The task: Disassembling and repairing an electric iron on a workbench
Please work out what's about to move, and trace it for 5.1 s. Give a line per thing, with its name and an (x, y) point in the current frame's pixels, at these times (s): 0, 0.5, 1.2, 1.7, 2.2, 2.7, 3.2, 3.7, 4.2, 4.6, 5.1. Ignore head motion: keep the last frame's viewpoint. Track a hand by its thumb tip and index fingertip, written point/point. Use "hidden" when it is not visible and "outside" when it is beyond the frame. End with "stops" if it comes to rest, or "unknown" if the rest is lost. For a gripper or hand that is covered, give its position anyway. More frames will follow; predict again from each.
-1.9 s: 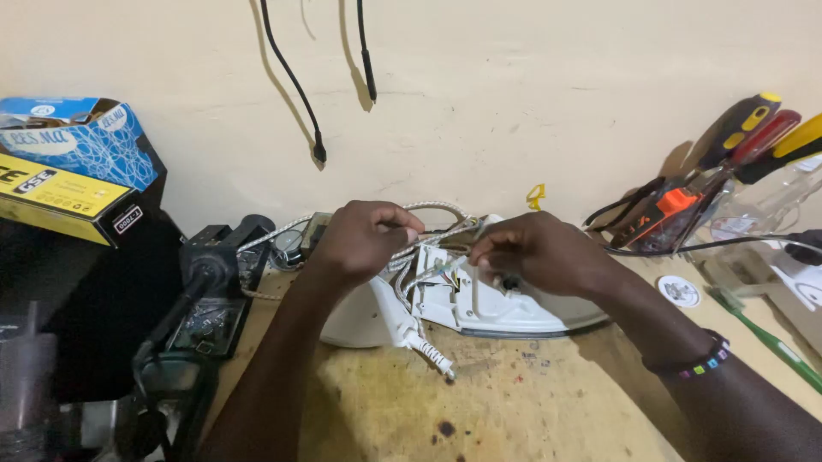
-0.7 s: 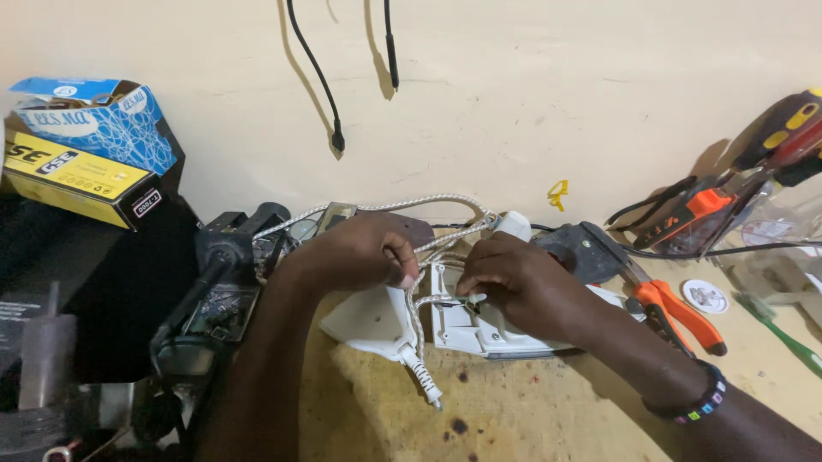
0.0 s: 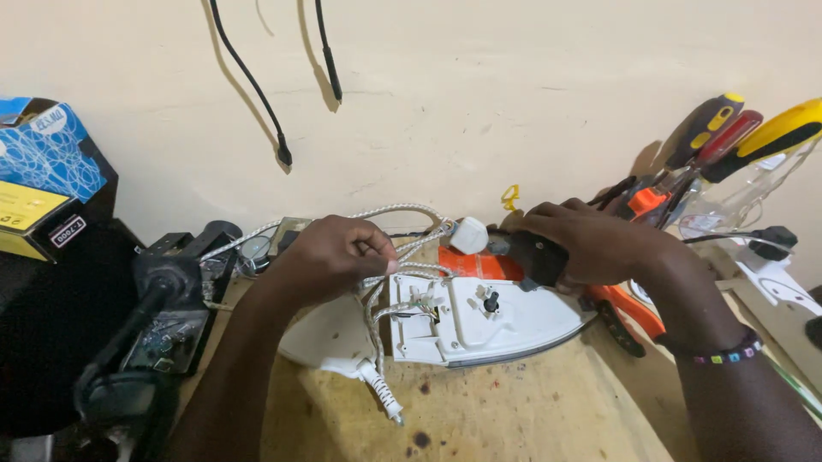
dark grey plastic cover: (537, 255) (531, 248) (482, 233) (435, 231) (454, 255) (443, 238) (441, 246) (462, 221) (456, 230) (449, 240) (445, 245)
white braided power cord: (379, 281) (380, 274) (345, 332) (345, 332) (345, 332) (345, 332) (345, 332) (345, 332) (371, 317) (405, 282) (362, 366)
small silver screw: hidden hidden hidden hidden hidden (456, 218) (460, 229) hidden hidden hidden (458, 235)
left hand: (395, 265)/(392, 271) (396, 253)/(398, 258) (446, 271)/(450, 234) (428, 236)/(445, 212) (438, 305)/(455, 223) (392, 201)/(430, 219) (404, 195)/(438, 230) (444, 318)/(443, 287) (401, 293)/(405, 299) (430, 279)/(406, 285) (430, 294)/(433, 300)
right hand: (565, 279)/(505, 226) (560, 284)/(506, 222) (471, 198)/(470, 215) (475, 224)/(476, 240) (465, 288)/(448, 195) (467, 280)/(445, 207) (473, 292)/(449, 210) (491, 238)/(469, 201) (483, 262)/(457, 215) (473, 272)/(451, 220) (467, 278)/(449, 229)

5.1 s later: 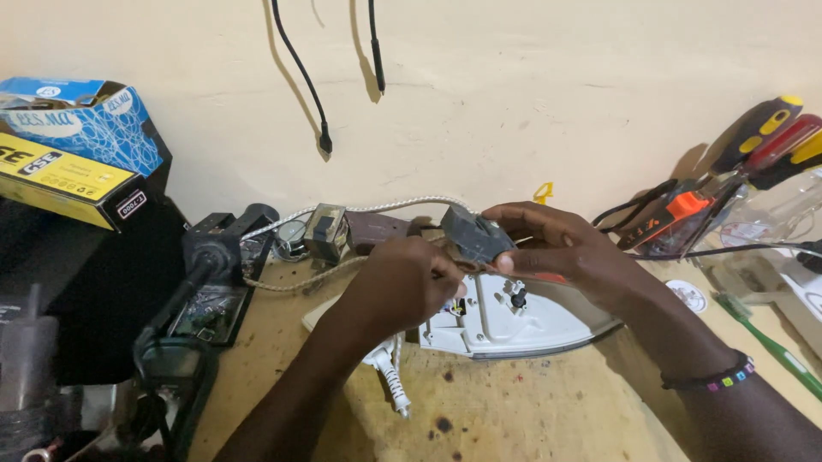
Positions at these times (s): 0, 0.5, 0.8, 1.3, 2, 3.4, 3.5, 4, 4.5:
dark grey plastic cover: (477, 236) (473, 238) (473, 241) (474, 241) (472, 242) (474, 251) (474, 252) (476, 249) (490, 245)
white braided power cord: (398, 343) (389, 347) (393, 350) (398, 349) (391, 353) (397, 350) (396, 347) (425, 310) (427, 297)
left hand: (457, 284)/(459, 291) (449, 296)/(458, 303) (448, 292)/(454, 303) (454, 318)/(465, 313) (449, 313)/(440, 331) (454, 299)/(454, 298) (450, 309)/(452, 308) (421, 308)/(436, 304) (411, 306)/(416, 292)
right hand: (496, 269)/(480, 222) (487, 269)/(474, 221) (491, 268)/(477, 219) (493, 273)/(479, 221) (489, 278)/(475, 225) (491, 282)/(477, 223) (497, 283)/(480, 227) (500, 279)/(482, 227) (510, 280)/(497, 229)

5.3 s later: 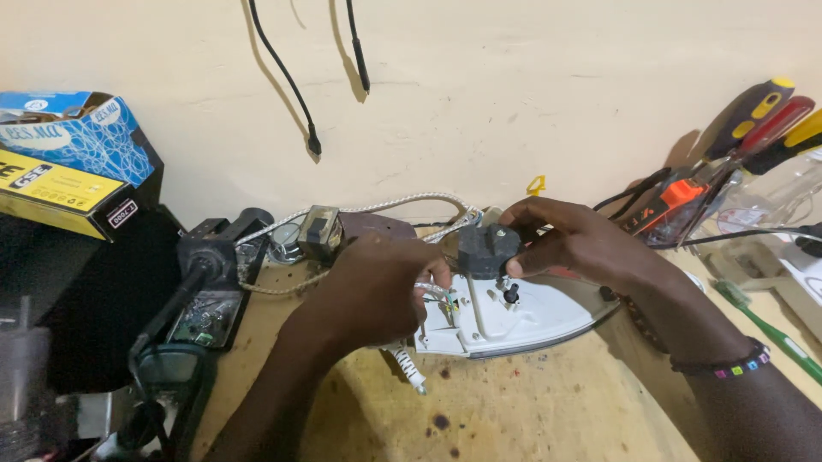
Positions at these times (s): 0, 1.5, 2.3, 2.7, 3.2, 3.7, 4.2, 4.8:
dark grey plastic cover: (487, 250) (486, 251) (486, 248) (488, 244) (466, 260) (450, 278) (448, 288) (457, 286)
white braided power cord: (426, 287) (431, 283) (425, 252) (406, 303) (397, 302) (394, 307) (397, 311) (397, 325)
small silver screw: (501, 234) (499, 233) (499, 230) (501, 229) (478, 243) (462, 265) (460, 278) (468, 273)
left hand: (420, 303)/(438, 290) (423, 281)/(439, 282) (425, 246)/(446, 235) (432, 247)/(448, 234) (426, 239)/(443, 233) (442, 245)/(447, 234) (433, 243)/(441, 231) (449, 282)/(446, 238)
right hand: (507, 270)/(496, 228) (507, 267)/(495, 226) (508, 266)/(495, 222) (511, 265)/(492, 222) (489, 296)/(473, 239) (466, 315)/(460, 245) (465, 335)/(458, 256) (480, 334)/(467, 254)

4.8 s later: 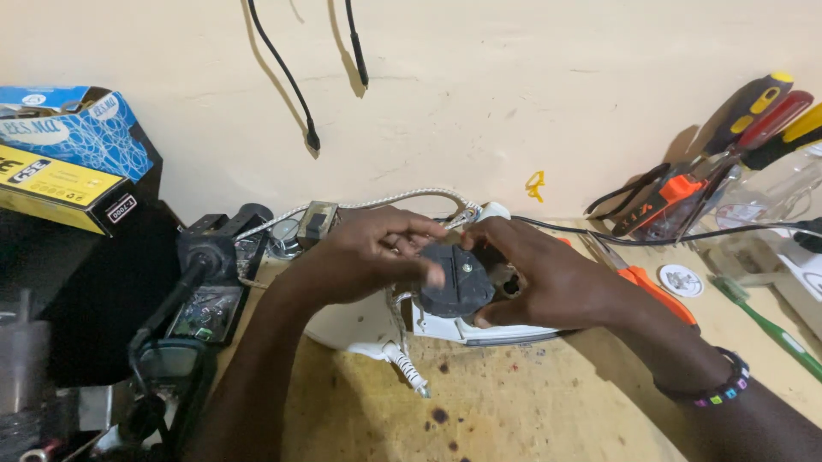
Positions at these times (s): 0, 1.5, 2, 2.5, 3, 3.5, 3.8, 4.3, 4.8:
dark grey plastic cover: (455, 281) (461, 259) (459, 260) (458, 259) (457, 276) (457, 278) (460, 280) (466, 286) (451, 284)
small silver screw: (466, 268) (458, 240) (454, 240) (454, 241) (465, 265) (467, 267) (470, 268) (472, 271) hidden
left hand: (447, 276)/(444, 234) (453, 291)/(446, 245) (449, 295)/(444, 247) (450, 294)/(444, 244) (450, 331)/(445, 247) (452, 329)/(453, 249) (455, 337)/(452, 249) (457, 340)/(450, 253) (457, 342)/(447, 257)
right hand: (478, 328)/(466, 249) (507, 324)/(491, 324) (493, 328)/(484, 325) (487, 341)/(451, 327) (498, 353)/(455, 342) (493, 320)/(467, 240) (496, 321)/(468, 245) (480, 277)/(471, 257) (470, 280)/(478, 276)

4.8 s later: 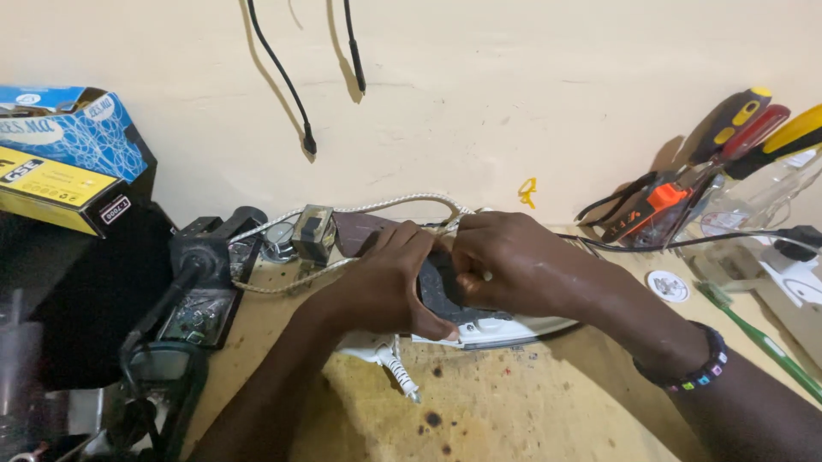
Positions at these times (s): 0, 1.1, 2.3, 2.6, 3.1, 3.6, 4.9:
dark grey plastic cover: (446, 287) (439, 288) (443, 288) (444, 288) (453, 287) (450, 289) (461, 272)
left hand: (451, 345)/(442, 261) (449, 342)/(440, 262) (455, 345)/(442, 260) (453, 342)/(439, 260) (463, 346)/(453, 254) (454, 350)/(444, 261) (467, 314)/(440, 247)
right hand: (464, 283)/(472, 279) (460, 291)/(456, 286) (460, 294)/(461, 289) (463, 283)/(465, 282) (482, 279)/(486, 276) (471, 282)/(468, 280) (474, 251)/(460, 253)

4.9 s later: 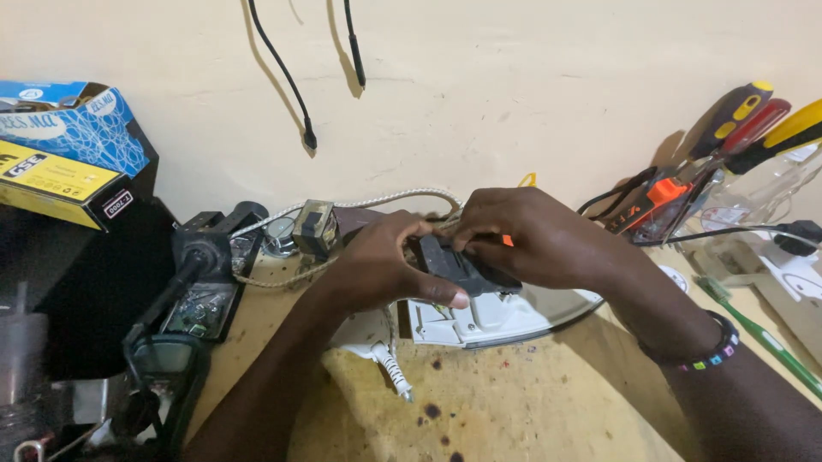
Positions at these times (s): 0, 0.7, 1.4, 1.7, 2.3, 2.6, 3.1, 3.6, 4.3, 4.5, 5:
dark grey plastic cover: (459, 267) (458, 286) (447, 290) (447, 290) (447, 290) (447, 287) (445, 271) (446, 274) (448, 280) stops
white braided power cord: (390, 323) (390, 323) (390, 323) (390, 323) (390, 323) (390, 323) (390, 323) (390, 323) (390, 323) (390, 323) (377, 276)
left hand: (464, 308)/(438, 242) (445, 353)/(435, 258) (440, 347)/(430, 258) (429, 350)/(425, 264) (426, 348)/(426, 267) (432, 346)/(434, 258) (424, 326)/(433, 243) (420, 317)/(432, 247) (422, 328)/(438, 257) (426, 327)/(441, 259) (415, 240)/(428, 247)
right hand: (472, 246)/(457, 247) (548, 231)/(538, 225) (479, 330)/(440, 247) (486, 323)/(448, 245) (485, 331)/(448, 250) (477, 330)/(446, 246) (481, 334)/(456, 234) (477, 331)/(458, 233) (484, 335)/(457, 239) (487, 337)/(458, 245) (483, 336)/(454, 238)

